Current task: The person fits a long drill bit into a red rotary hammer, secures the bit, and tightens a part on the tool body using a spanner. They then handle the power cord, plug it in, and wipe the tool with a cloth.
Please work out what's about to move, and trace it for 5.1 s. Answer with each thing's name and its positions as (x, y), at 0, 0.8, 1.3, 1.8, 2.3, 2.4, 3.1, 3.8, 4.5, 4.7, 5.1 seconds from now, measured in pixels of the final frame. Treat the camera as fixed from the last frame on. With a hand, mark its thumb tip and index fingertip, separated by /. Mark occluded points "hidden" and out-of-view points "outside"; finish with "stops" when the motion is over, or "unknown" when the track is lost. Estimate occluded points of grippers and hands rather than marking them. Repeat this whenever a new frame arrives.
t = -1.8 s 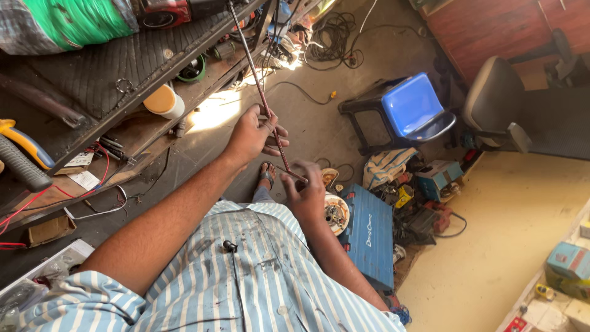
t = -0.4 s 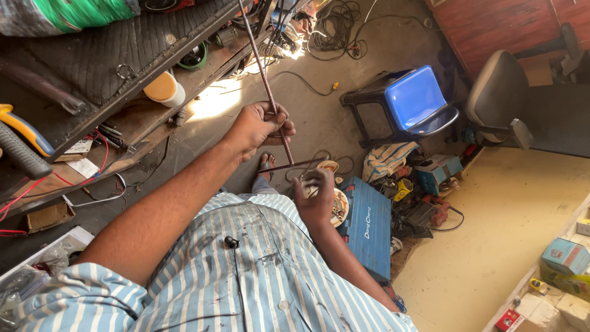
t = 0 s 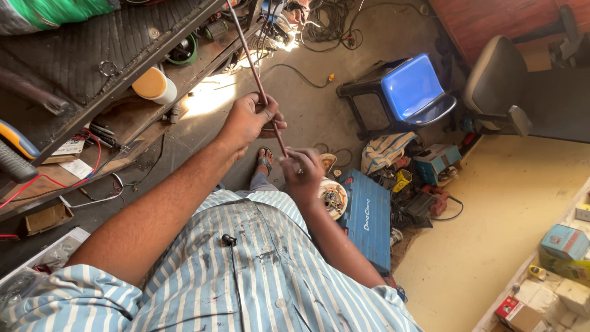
long red T-handle wrench: (259, 85) (260, 82) (258, 84) (259, 80) (263, 83) (259, 78) (261, 75) (257, 70) (245, 82) (249, 84) (254, 98)
left hand: (274, 104)/(274, 107) (270, 98)/(273, 97) (269, 93)/(267, 94) (271, 94)/(271, 92) (271, 85)/(270, 87) (270, 85)/(269, 87) (268, 82)/(271, 82) unknown
right hand: (284, 157)/(289, 151) (296, 149)/(276, 163) (279, 152)/(272, 167) (288, 159)/(308, 153) (288, 159)/(301, 148) (286, 155)/(285, 154) (302, 143)/(292, 154) (272, 141)/(278, 135) (277, 155)/(270, 159) (281, 148)/(280, 168) (275, 164)/(270, 163)

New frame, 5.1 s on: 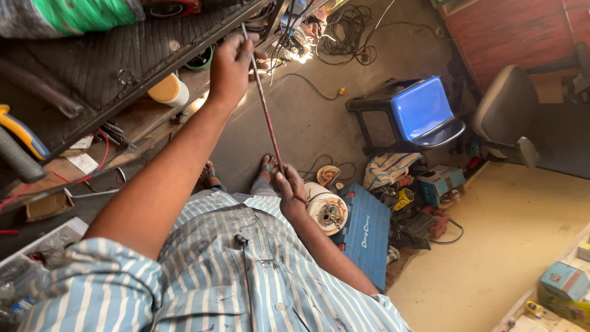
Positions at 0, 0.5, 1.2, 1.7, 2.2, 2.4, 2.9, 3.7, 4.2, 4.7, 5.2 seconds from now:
long red T-handle wrench: (265, 106) (267, 93) (263, 101) (267, 107) (271, 93) (270, 92) (271, 95) (270, 91) (269, 85) (257, 93) (256, 91)
left hand: (251, 39)/(258, 33) (253, 13)/(262, 5) (259, 38)/(268, 46) (281, 140)/(286, 140) (290, 113)/(292, 119) (282, 120)/(293, 117) (293, 128)/(280, 130) (278, 116)/(286, 112) (286, 93)/(285, 90) (253, 47)/(239, 18) (254, 39)/(239, 0)
right hand: (279, 172)/(274, 170) (280, 156)/(281, 149) (269, 172)/(271, 157) (308, 167)/(278, 173) (281, 175)/(292, 156) (290, 159)/(283, 154) (334, 148)/(336, 141) (275, 152)/(271, 149) (260, 129)/(261, 133) (262, 158)/(267, 129) (267, 155)/(270, 123)

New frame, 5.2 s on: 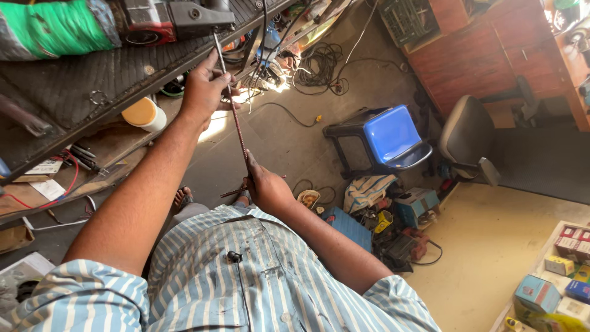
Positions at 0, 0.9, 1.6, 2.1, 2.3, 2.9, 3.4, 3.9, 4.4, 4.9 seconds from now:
long red T-handle wrench: (235, 118) (253, 120) (257, 116) (252, 113) (249, 115) (255, 118) (263, 109) (264, 108) (266, 118) (273, 117)
left hand: (233, 70)/(219, 36) (260, 105)/(266, 108) (255, 101)/(256, 102) unknown
right hand: (247, 181)/(249, 149) (286, 183)/(306, 173) (288, 179)/(268, 184) (274, 170)/(267, 175) (272, 176)/(268, 181) (268, 177)/(270, 169) (264, 165)/(275, 139) (274, 165)/(280, 155) (299, 188)/(284, 187) (291, 176)/(285, 170)

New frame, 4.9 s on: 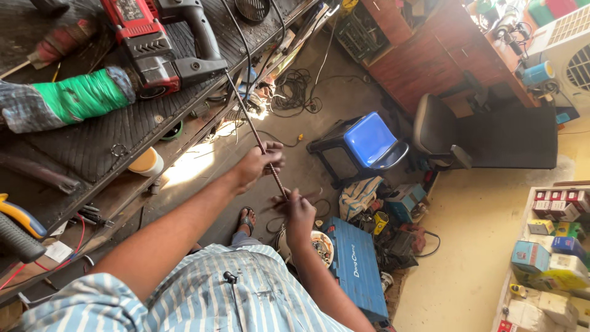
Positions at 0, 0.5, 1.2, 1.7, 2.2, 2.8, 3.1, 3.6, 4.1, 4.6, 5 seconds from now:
long red T-handle wrench: (259, 143) (258, 142) (254, 141) (253, 140) (252, 139) (249, 142) (250, 143) (246, 138) (248, 144) (258, 147) (255, 148)
left hand: (284, 149)/(285, 146) (280, 155)/(274, 159) (267, 150)/(268, 152) (267, 148)/(273, 137) (263, 151)/(269, 146) (260, 148)/(259, 150) (224, 119)/(214, 111) (207, 89)/(200, 36) (208, 80)/(202, 28) (245, 95)/(241, 92) (240, 89)/(240, 71)
right hand: (286, 195)/(279, 191) (282, 214)/(307, 200) (279, 209)/(283, 207) (275, 197)/(300, 192) (290, 188)/(280, 206) (255, 202)/(272, 188) (255, 187)/(264, 169) (265, 186)/(254, 189) (273, 178)/(253, 178) (271, 214)/(276, 196) (266, 212)/(269, 171)

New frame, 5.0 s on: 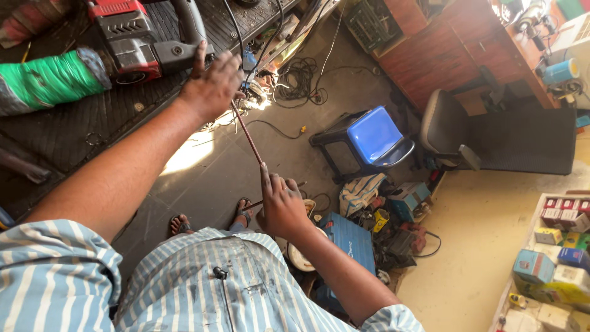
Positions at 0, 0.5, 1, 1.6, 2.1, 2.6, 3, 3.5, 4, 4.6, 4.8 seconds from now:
long red T-handle wrench: (251, 140) (247, 136) (239, 137) (178, 131) outside outside stops
red rotary hammer with green-wrapped barrel: (129, 42) (129, 42) (129, 42) (129, 42) (160, 98) (163, 105) (149, 77) (142, 58) (128, 35) (132, 61) (113, 48)
left hand: (240, 77)/(242, 57) (209, 72)/(188, 1) (199, 66)/(176, 4) (145, 134)/(140, 136) outside (23, 160)/(15, 148) (193, 102)/(178, 67) (192, 109)/(178, 94) (197, 132)/(132, 92) (178, 154)/(149, 120) (170, 148)/(111, 92)
right hand: (263, 205)/(268, 163) (263, 193)/(266, 166) (253, 198)/(257, 170) (239, 180)/(228, 147) (206, 43)/(204, 57) (205, 71)/(207, 74) (207, 73)/(202, 90) (192, 102)/(187, 107) (216, 79)/(200, 96) (215, 33)/(198, 62) (230, 24)/(206, 49)

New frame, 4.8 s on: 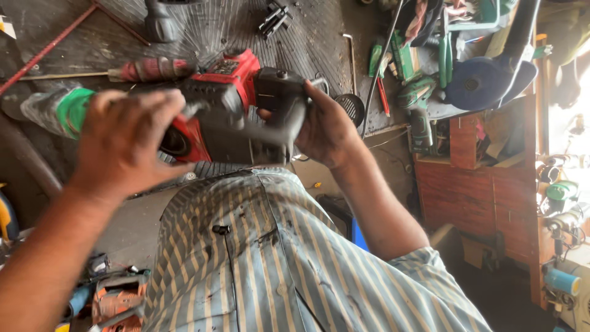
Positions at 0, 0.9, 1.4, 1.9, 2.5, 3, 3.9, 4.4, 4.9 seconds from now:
red rotary hammer with green-wrapped barrel: (203, 111) (217, 134) (213, 144) (225, 163) (241, 155) (232, 166) (221, 163) (219, 165) (217, 159)
red-headed hammer with dark handle: (23, 155) (23, 155) (23, 155) (23, 155) (23, 155) (9, 159) (96, 122) (214, 119) (211, 107)
left hand: (197, 161)/(177, 99) (198, 147)/(182, 100) (228, 206)/(201, 132) (218, 233)/(209, 151) (194, 202)/(212, 167) (48, 194)/(7, 187) (91, 170)/(85, 125) (188, 151)/(213, 115) (196, 148)/(217, 100)
right hand: (312, 85)/(279, 90) (279, 155)/(286, 128) (290, 184)/(294, 144) (301, 158)/(287, 148) (320, 152)/(299, 145) (314, 158)/(297, 150) (319, 138)/(288, 138) (312, 146)/(297, 100) (324, 141)/(295, 104)

